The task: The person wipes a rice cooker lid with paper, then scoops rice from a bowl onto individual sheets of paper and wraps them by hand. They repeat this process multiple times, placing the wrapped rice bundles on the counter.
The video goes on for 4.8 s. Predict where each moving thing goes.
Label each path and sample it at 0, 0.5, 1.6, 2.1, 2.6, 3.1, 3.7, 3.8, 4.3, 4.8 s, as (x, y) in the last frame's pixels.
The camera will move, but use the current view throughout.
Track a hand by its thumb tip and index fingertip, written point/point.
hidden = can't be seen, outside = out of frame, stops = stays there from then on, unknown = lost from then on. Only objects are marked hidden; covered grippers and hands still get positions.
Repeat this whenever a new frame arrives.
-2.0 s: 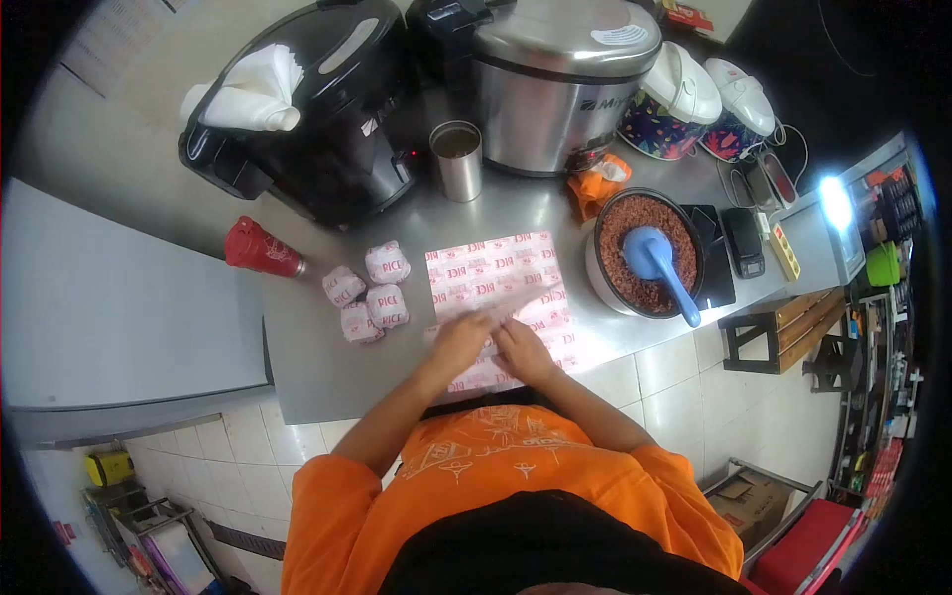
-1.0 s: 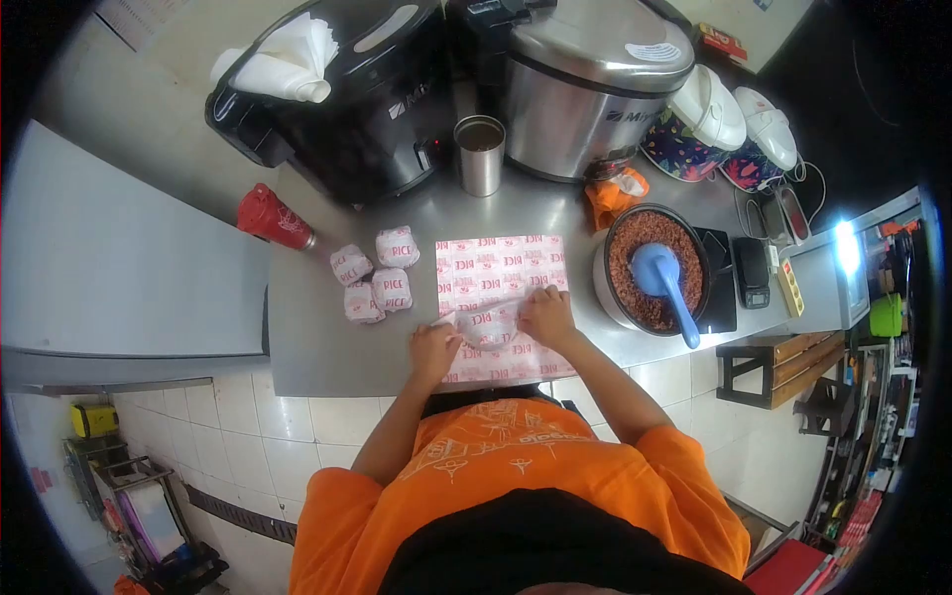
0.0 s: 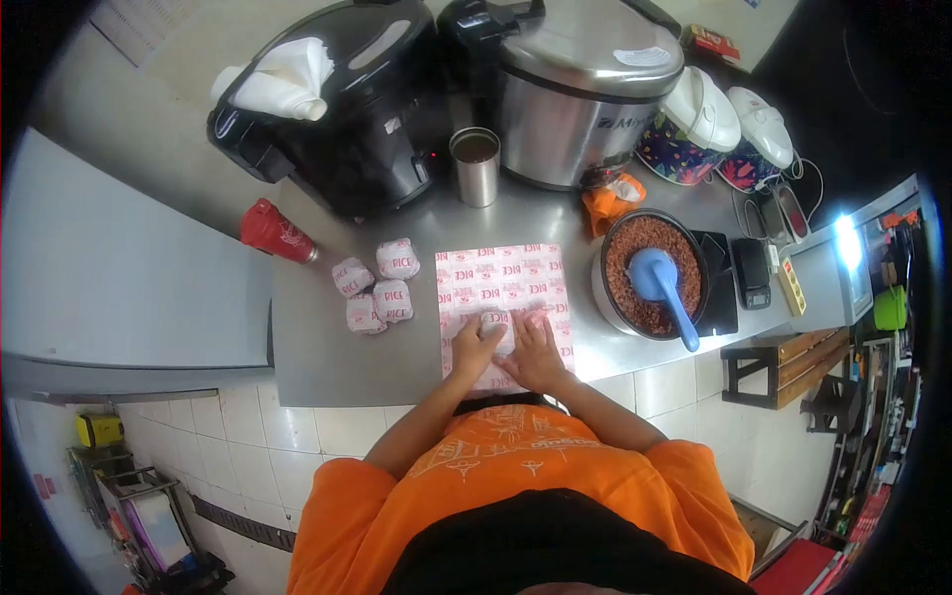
blue plastic rice scoop: (657, 281) (657, 281) (684, 237) (646, 260) (657, 307) (652, 272) (644, 303) (647, 298) (632, 284) (502, 327)
pink printed rice wrapper: (497, 330) (474, 317) (330, 310) stops
left hand: (494, 331)/(486, 322) (452, 320)/(441, 293) (595, 318)/(573, 260) (623, 328)/(594, 262) (621, 330)/(592, 272) (622, 330)/(595, 271) (624, 330)/(595, 264) (624, 329)/(595, 264) (488, 388)/(482, 354) (457, 392)/(466, 375)
right hand: (500, 359)/(513, 323) (489, 311)/(468, 299) (714, 259)/(714, 229) (681, 279)/(679, 266) (691, 317)/(678, 284) (691, 284)/(685, 265) (673, 319)/(676, 305) (675, 311)/(676, 301) (660, 310)/(647, 316) (538, 333)/(539, 317)

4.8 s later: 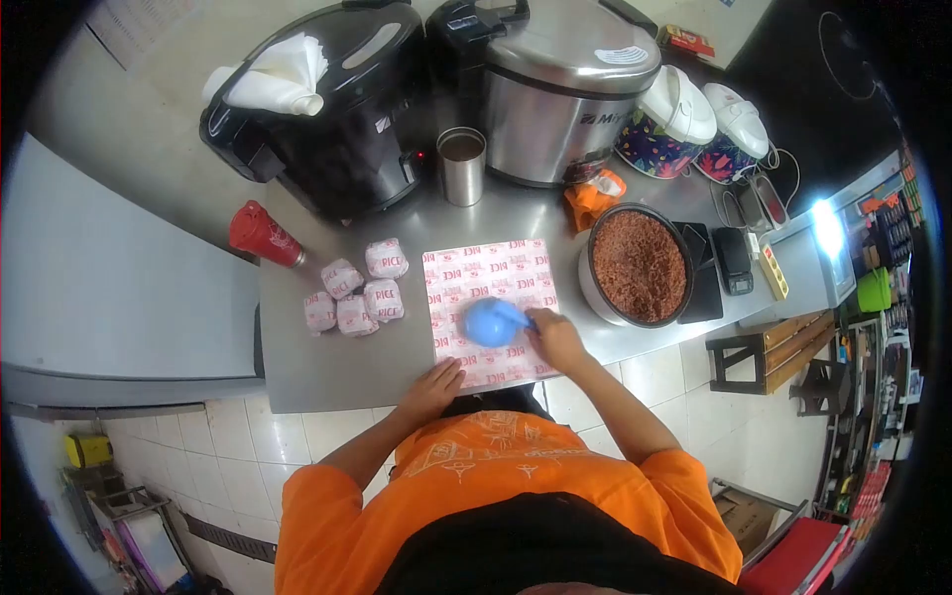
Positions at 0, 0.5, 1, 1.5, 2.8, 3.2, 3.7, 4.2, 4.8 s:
blue plastic rice scoop: (494, 321) (489, 308) (635, 259) (651, 277) stops
pink printed rice wrapper: (492, 312) (492, 312) (494, 312) (492, 313) (490, 341) (488, 344) (477, 341) (475, 342) (487, 334)
left hand: (452, 389)/(460, 372) (456, 387)/(459, 372) (479, 382)/(485, 349) (471, 374)/(478, 361) (473, 354)/(479, 349) (474, 375)/(481, 350) (449, 364)/(444, 351) (452, 347)/(448, 343) (492, 332)/(479, 319)
right hand: (530, 325)/(530, 309) (493, 328)/(519, 320) (633, 290)/(655, 290) (514, 373)/(515, 358) (492, 367)/(487, 346) (541, 339)/(551, 311) (512, 343)/(511, 334) (504, 343)/(499, 325) (494, 358)/(509, 323)

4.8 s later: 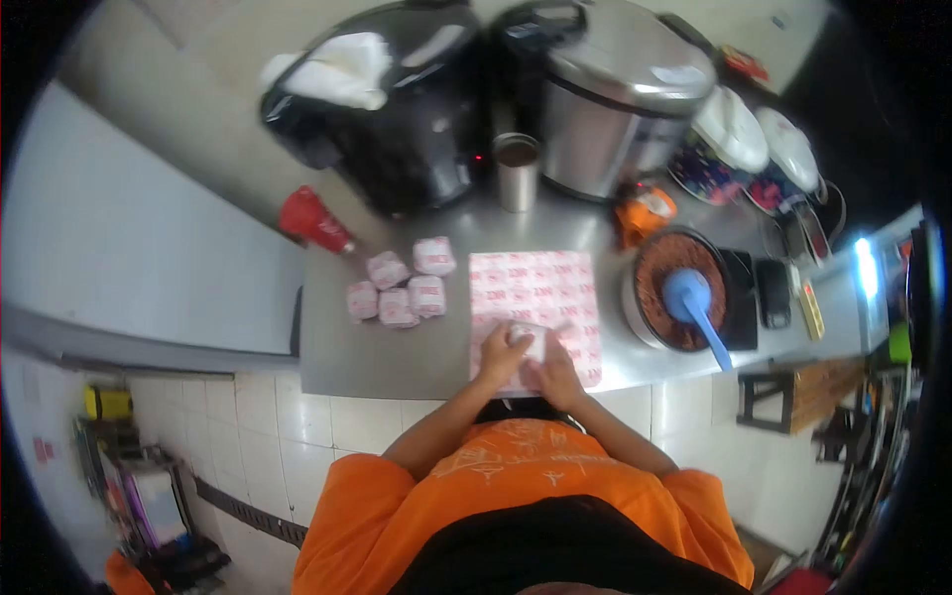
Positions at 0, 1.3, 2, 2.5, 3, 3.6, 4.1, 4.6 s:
blue plastic rice scoop: (692, 302) (698, 275) (670, 292) (712, 259) (677, 262) (669, 305) (659, 265) (656, 307)
pink printed rice wrapper: (525, 341) (375, 326) stops
left hand: (530, 340)/(519, 324) (543, 294)/(528, 256) (657, 336)/(633, 278) (659, 330)/(632, 268) (660, 334)/(638, 261) (648, 340)/(618, 277) (641, 333)/(624, 293) (640, 331)/(616, 290)
right hand: (529, 365)/(548, 332) (720, 300)/(730, 273) (705, 298)/(699, 278) (744, 277)/(749, 249) (703, 272)/(708, 269) (700, 312)/(696, 281) (693, 271)/(699, 265) (686, 320)/(697, 311)

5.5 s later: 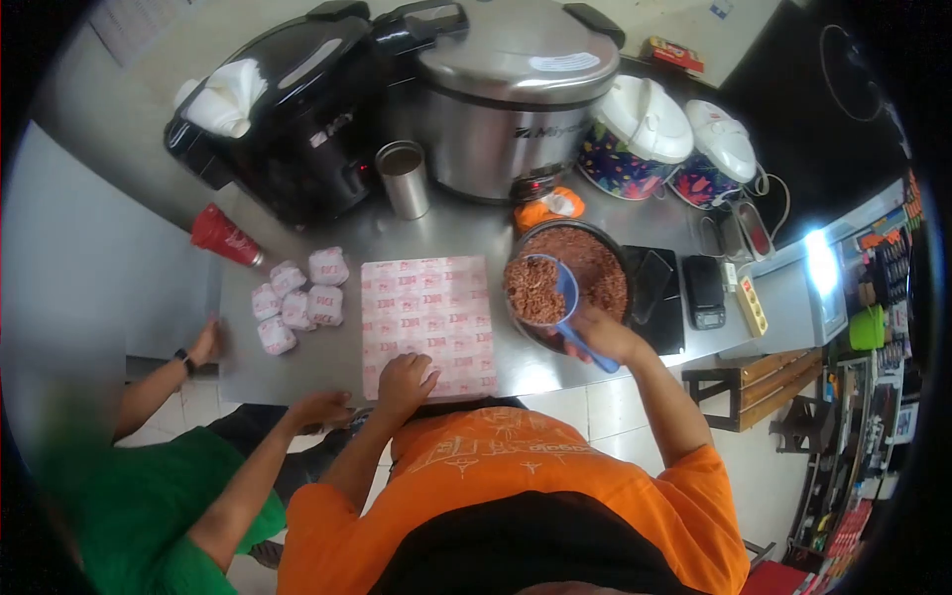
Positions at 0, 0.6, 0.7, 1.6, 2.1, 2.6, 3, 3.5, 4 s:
blue plastic rice scoop: (546, 296) (426, 341) (422, 349) (498, 272) (567, 286) stops
pink printed rice wrapper: (428, 326) (428, 326) (428, 326) (425, 326) (426, 327) (422, 323) (428, 354) (420, 351) (432, 353)
left hand: (435, 377)/(427, 364) (401, 414)/(394, 380) (402, 416)/(396, 384) (402, 399)/(407, 374) (400, 381)/(402, 368) (393, 374)/(397, 371) (384, 364)/(382, 362) (402, 313)/(399, 297) (413, 335)/(419, 329)
right hand: (572, 320)/(560, 334) (445, 341)/(451, 324) (431, 358)/(440, 341) (494, 308)/(513, 293) (555, 323)/(557, 305) (470, 367)/(466, 356) (482, 359)/(485, 364) (464, 351)/(465, 336) (428, 373)/(420, 338)

